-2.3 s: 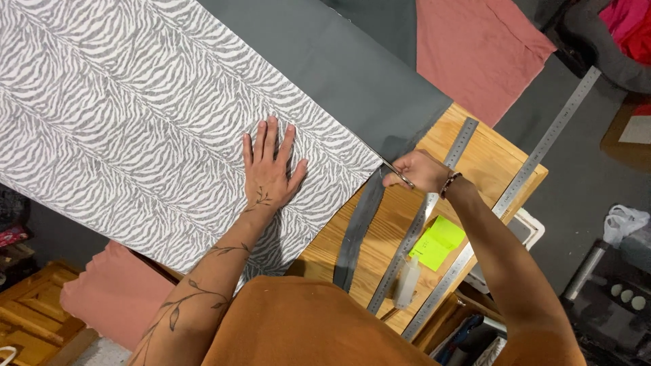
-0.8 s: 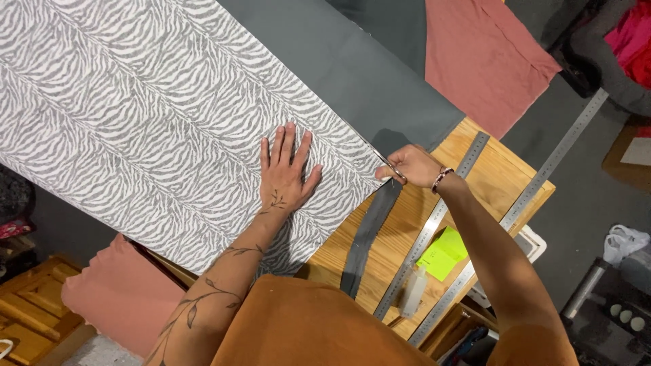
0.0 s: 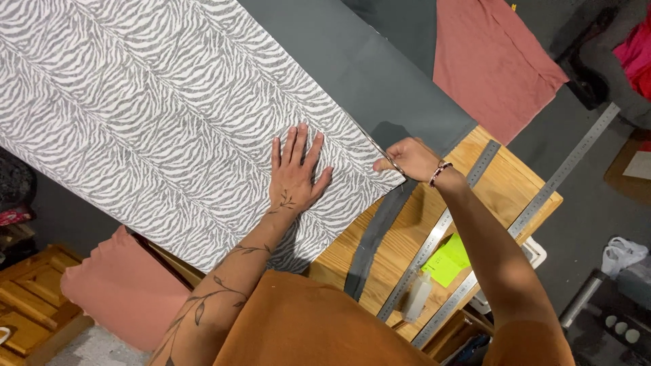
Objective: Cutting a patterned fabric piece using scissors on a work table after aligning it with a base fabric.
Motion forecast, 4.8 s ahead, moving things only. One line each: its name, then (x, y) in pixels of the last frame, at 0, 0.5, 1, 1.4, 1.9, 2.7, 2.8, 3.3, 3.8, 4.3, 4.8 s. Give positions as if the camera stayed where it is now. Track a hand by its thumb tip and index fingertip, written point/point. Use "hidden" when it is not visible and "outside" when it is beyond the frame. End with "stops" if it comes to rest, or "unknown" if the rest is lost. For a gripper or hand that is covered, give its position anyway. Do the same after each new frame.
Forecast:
metal scissors: (384, 155) (378, 147) (371, 140) (366, 136) (363, 137) (347, 122) (346, 120) (338, 111) (332, 105) (319, 92) (310, 83)
left hand: (331, 167)/(323, 135) (330, 167)/(322, 135) (330, 169)/(321, 134) (326, 169)/(320, 135) (272, 84)/(252, 44) (272, 83)/(250, 44) (271, 83)/(250, 44) (269, 83)/(248, 43) (268, 82)/(245, 42) stops
right hand: (374, 168)/(399, 172) (366, 160)/(392, 165) (361, 155)/(385, 159) (361, 153)/(380, 156) (353, 151)/(372, 156) (344, 139)/(362, 142) (344, 138)/(363, 141) (331, 129)/(356, 131) (324, 120)/(348, 123) (312, 111)/(339, 113) (301, 98)/(328, 101)

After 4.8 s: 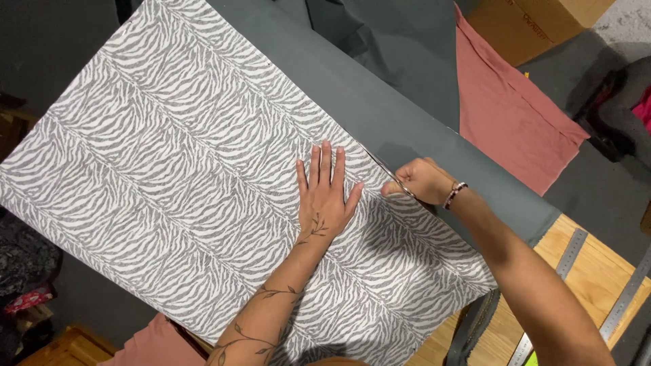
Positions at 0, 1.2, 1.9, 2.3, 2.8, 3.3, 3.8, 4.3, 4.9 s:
metal scissors: (393, 177) (372, 156) (352, 137) (346, 132) (343, 129) (335, 123) (324, 112) (312, 97) (298, 88)
left hand: (362, 184)/(341, 148) (361, 186)/(341, 148) (361, 186)/(339, 148) (300, 123)/(281, 93) (286, 106)/(266, 73) (289, 105)/(266, 72) (288, 104)/(264, 68) (289, 103)/(266, 69) (274, 83)/(249, 49)
right hand: (384, 191)/(412, 194) (363, 170)/(392, 171) (348, 153)/(371, 161) (341, 153)/(367, 158) (337, 150)/(360, 154) (323, 141)/(348, 146) (314, 131)/(340, 136) (301, 114)/(328, 122) (288, 102)/(317, 111)

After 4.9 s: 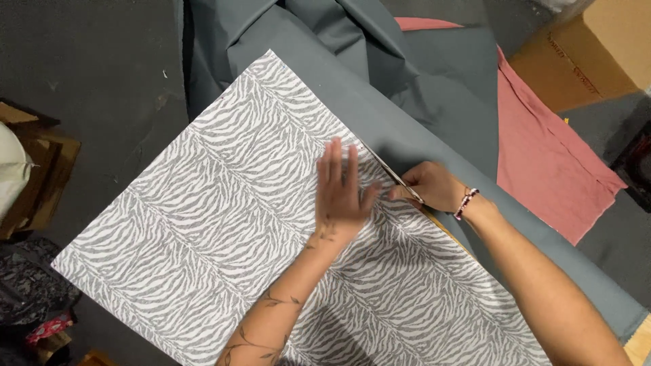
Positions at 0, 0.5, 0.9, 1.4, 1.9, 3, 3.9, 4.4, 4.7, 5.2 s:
metal scissors: (397, 179) (385, 164) (381, 158) (372, 150) (361, 143) (343, 124) (334, 108) (328, 102) (328, 102) (320, 95)
left hand: (380, 181)/(354, 143) (328, 128)/(297, 98) (328, 125)/(298, 96) (329, 127)/(297, 95) (328, 127)/(296, 96) (328, 126)/(294, 94) (259, 53)/(254, 66) (254, 57)/(245, 70) (258, 56)/(251, 66) (259, 56)/(252, 65)
right hand: (385, 194)/(415, 204) (378, 184)/(406, 195) (374, 177)/(400, 186) (360, 167)/(388, 178) (349, 158)/(377, 170) (331, 139)/(360, 149) (323, 124)/(352, 133) (318, 119)/(348, 128) (318, 118)/(347, 127) (310, 109)/(339, 119)

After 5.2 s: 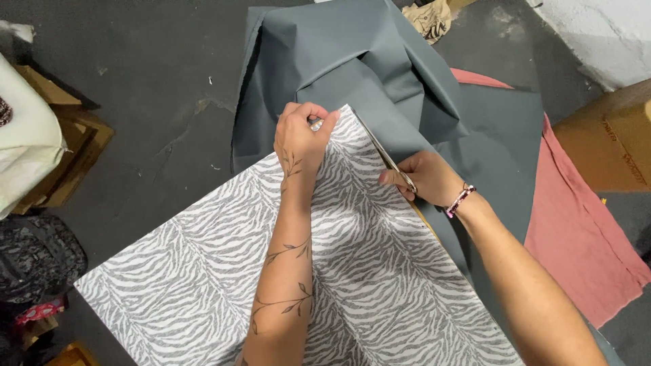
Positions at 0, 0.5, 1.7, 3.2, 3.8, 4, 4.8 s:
metal scissors: (391, 164) (389, 158) (439, 246) outside outside outside outside
large gray fabric sheet: (442, 144) (442, 144) (442, 144) (442, 144) (527, 256) (528, 248) (532, 246)
left hand: (337, 115)/(327, 121) (336, 114)/(327, 121) (341, 140)/(333, 118) outside outside outside outside
right hand: (377, 177)/(406, 193) (374, 174)/(405, 189) (416, 277)/(427, 297) outside outside outside outside

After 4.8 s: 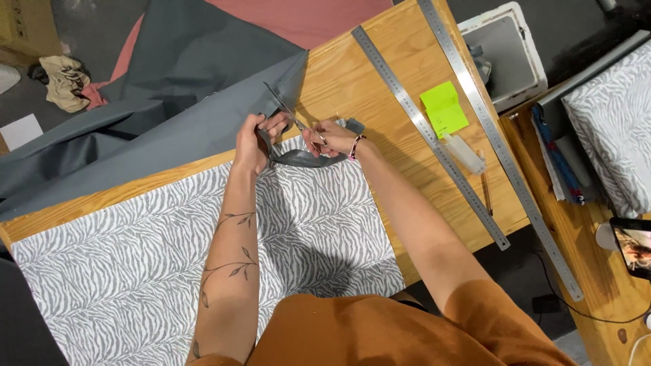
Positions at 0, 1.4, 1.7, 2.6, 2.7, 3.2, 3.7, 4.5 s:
metal scissors: (297, 122) hidden (410, 175) stops
zebra-print fabric with gray backing: (198, 274) (198, 274) (198, 274) (210, 269) (215, 272) (257, 214) (264, 221) (219, 268)
large gray fabric sheet: (168, 102) (174, 55) stops
narrow gray fabric strip: (295, 158) (431, 184) (487, 119) hidden hidden hidden hidden hidden
left hand: (264, 113)/(262, 127) (461, 171)/(468, 173) (428, 227)/(416, 203) (349, 300)/(315, 262) (348, 289)/(315, 253) (333, 262)/(318, 244) (332, 325)/(341, 311) outside/(271, 338)
right hand: (297, 129)/(312, 151) (434, 216)/(438, 189) (556, 121)/(571, 104) (360, 226)/(367, 218) (360, 212)/(368, 208) (391, 95)/(397, 97) (413, 127)/(430, 132) (104, 307)/(107, 304)

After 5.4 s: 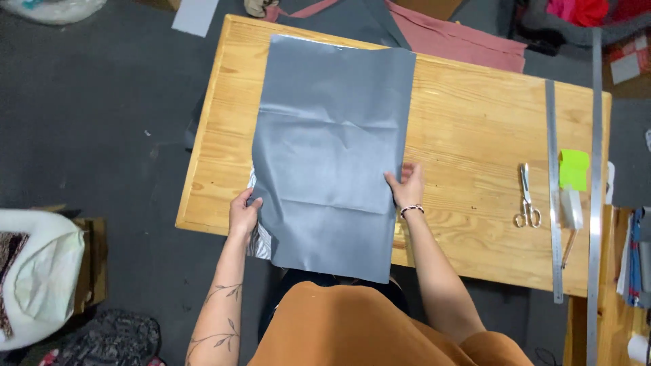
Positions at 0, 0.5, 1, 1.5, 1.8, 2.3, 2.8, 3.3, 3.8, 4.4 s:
zebra-print fabric with gray backing: (328, 158) (347, 151) (406, 174) (456, 186) (453, 182) (493, 179) (484, 185) (487, 186) (456, 176) (355, 151)
left hand: (259, 198)/(257, 187) (269, 191)/(266, 179) (424, 202)/(439, 188) (431, 218)/(421, 191) (392, 229)/(375, 192) (424, 291)/(454, 242) (421, 268)/(444, 240) (430, 257)/(422, 224) (427, 207)/(414, 204) (289, 160)/(275, 152)
right hand: (387, 172)/(406, 162) (398, 175)/(408, 171) (443, 189)/(430, 185) (496, 226)/(512, 210) (512, 220)/(522, 204) (547, 247)/(557, 243) (542, 257)/(550, 251) (528, 250)/(547, 250) (472, 208)/(471, 199) (398, 191)/(408, 184)

